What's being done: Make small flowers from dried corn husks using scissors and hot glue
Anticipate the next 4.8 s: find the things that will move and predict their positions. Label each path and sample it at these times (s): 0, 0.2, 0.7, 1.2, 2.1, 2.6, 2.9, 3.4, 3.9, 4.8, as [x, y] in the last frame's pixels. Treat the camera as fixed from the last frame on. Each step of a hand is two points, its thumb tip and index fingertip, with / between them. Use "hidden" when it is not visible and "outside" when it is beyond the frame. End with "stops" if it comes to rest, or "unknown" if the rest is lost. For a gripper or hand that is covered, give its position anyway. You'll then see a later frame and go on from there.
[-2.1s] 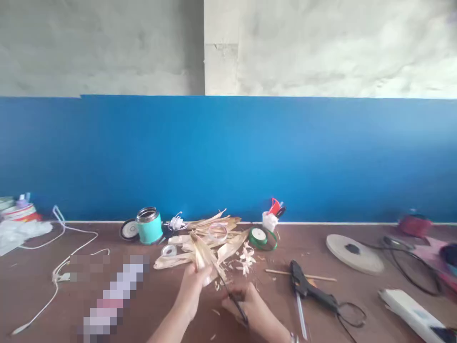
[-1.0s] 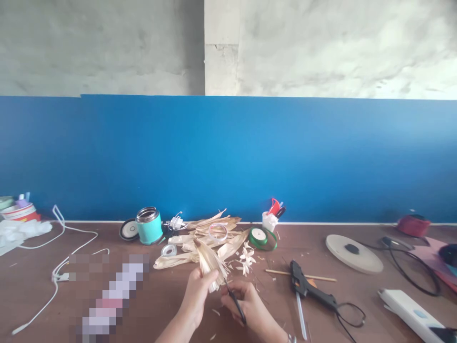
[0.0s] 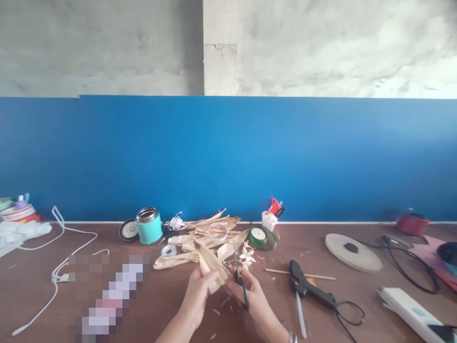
black-handled scissors: [239, 279] [242, 276] [231, 288] [227, 293] [226, 291] [226, 290] [226, 291] [226, 292] [227, 291] [229, 288]
pointed dried corn husk: [212, 266] [218, 267] [200, 254] [202, 249] [199, 249] [199, 249] [199, 248] [200, 249] [205, 250] [212, 257]
left hand: [221, 271]/[220, 266] [229, 278]/[231, 273] [208, 265]/[201, 250] [211, 264]/[203, 245] [207, 263]/[199, 245] [207, 263]/[200, 245] [207, 263]/[200, 245] [207, 263]/[199, 244] [211, 268]/[203, 245] [219, 278]/[216, 251]
right hand: [227, 283]/[230, 276] [230, 281]/[233, 273] [221, 295]/[223, 292] [221, 307]/[221, 310] [220, 305]/[221, 308] [221, 303]/[221, 307] [221, 304]/[220, 307] [220, 304]/[220, 308] [220, 303]/[221, 306] [222, 297]/[223, 301]

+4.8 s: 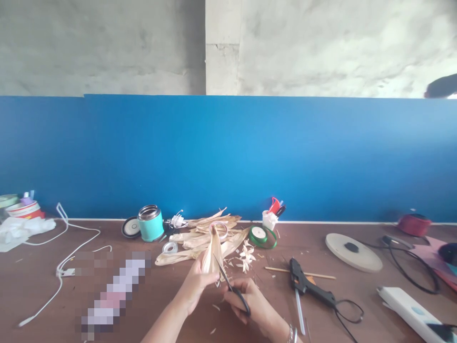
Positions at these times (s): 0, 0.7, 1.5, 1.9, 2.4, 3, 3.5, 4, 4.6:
pointed dried corn husk: [213, 254] [214, 254] [199, 255] [200, 256] [206, 263] [206, 261] [208, 262] [213, 267] [215, 268]
left hand: [220, 275]/[217, 249] [219, 272]/[216, 250] [210, 258]/[209, 257] [210, 256]/[207, 253] [212, 262]/[214, 264] [215, 260]/[214, 263] [217, 261]/[217, 266] [224, 266]/[226, 276] [222, 265]/[224, 270]

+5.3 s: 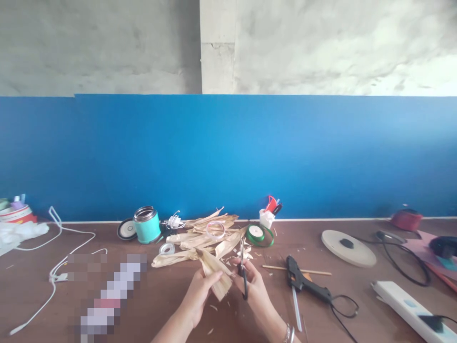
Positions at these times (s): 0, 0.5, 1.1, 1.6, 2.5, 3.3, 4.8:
black-handled scissors: [242, 270] [242, 270] [240, 272] [226, 287] stops
pointed dried corn husk: [215, 272] [205, 265] [215, 272] [195, 255] [202, 261] [205, 258] [204, 252]
left hand: [226, 271]/[227, 267] [211, 260]/[212, 260] [225, 269]/[225, 272] [205, 255]/[205, 258] [214, 260]/[214, 266] [215, 264]/[215, 271] [214, 264]/[212, 267]
right hand: [228, 279]/[235, 265] [233, 273]/[235, 263] [227, 277]/[233, 269] [217, 296]/[216, 296] [217, 297]/[216, 296] [219, 293]/[219, 293] [220, 295]/[220, 297]

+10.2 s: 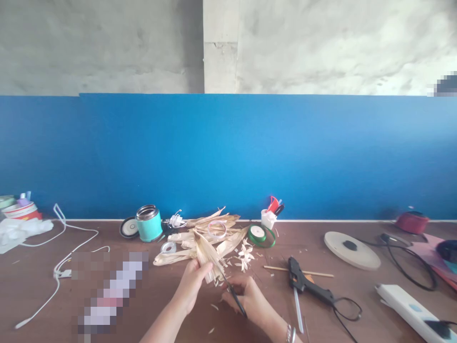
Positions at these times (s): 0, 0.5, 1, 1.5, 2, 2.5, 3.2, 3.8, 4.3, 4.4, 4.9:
pointed dried corn husk: [208, 256] [210, 260] [211, 263] [212, 264] [212, 265] [213, 266] [204, 248] [204, 249] [212, 253] [214, 255] [215, 257]
left hand: [214, 263]/[215, 261] [219, 264]/[219, 260] [220, 266]/[220, 263] [220, 268]/[220, 264] [223, 269]/[222, 266] [222, 268]/[222, 266] [211, 260]/[210, 258] [210, 259]/[209, 260] [217, 266]/[218, 267] [219, 269]/[221, 268] [219, 271]/[222, 267]

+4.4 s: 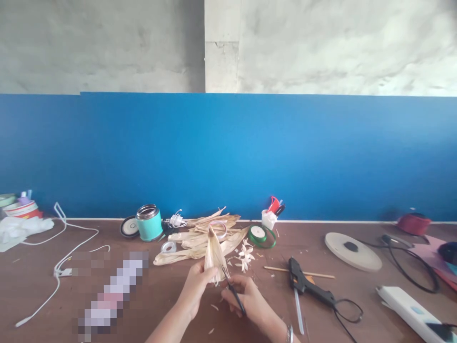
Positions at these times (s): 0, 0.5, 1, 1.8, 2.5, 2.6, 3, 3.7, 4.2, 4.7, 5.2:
pointed dried corn husk: [214, 254] [215, 256] [215, 257] [203, 254] [204, 255] [205, 255] [204, 255] [206, 254] stops
left hand: [219, 268]/[221, 268] [219, 270]/[222, 267] [219, 270]/[221, 267] [214, 260]/[212, 260] [216, 262]/[214, 262] [216, 262]/[214, 262] [216, 262]/[214, 262] [216, 263]/[214, 264] [216, 264]/[214, 265] [218, 266]/[216, 267] [219, 267]/[216, 268]

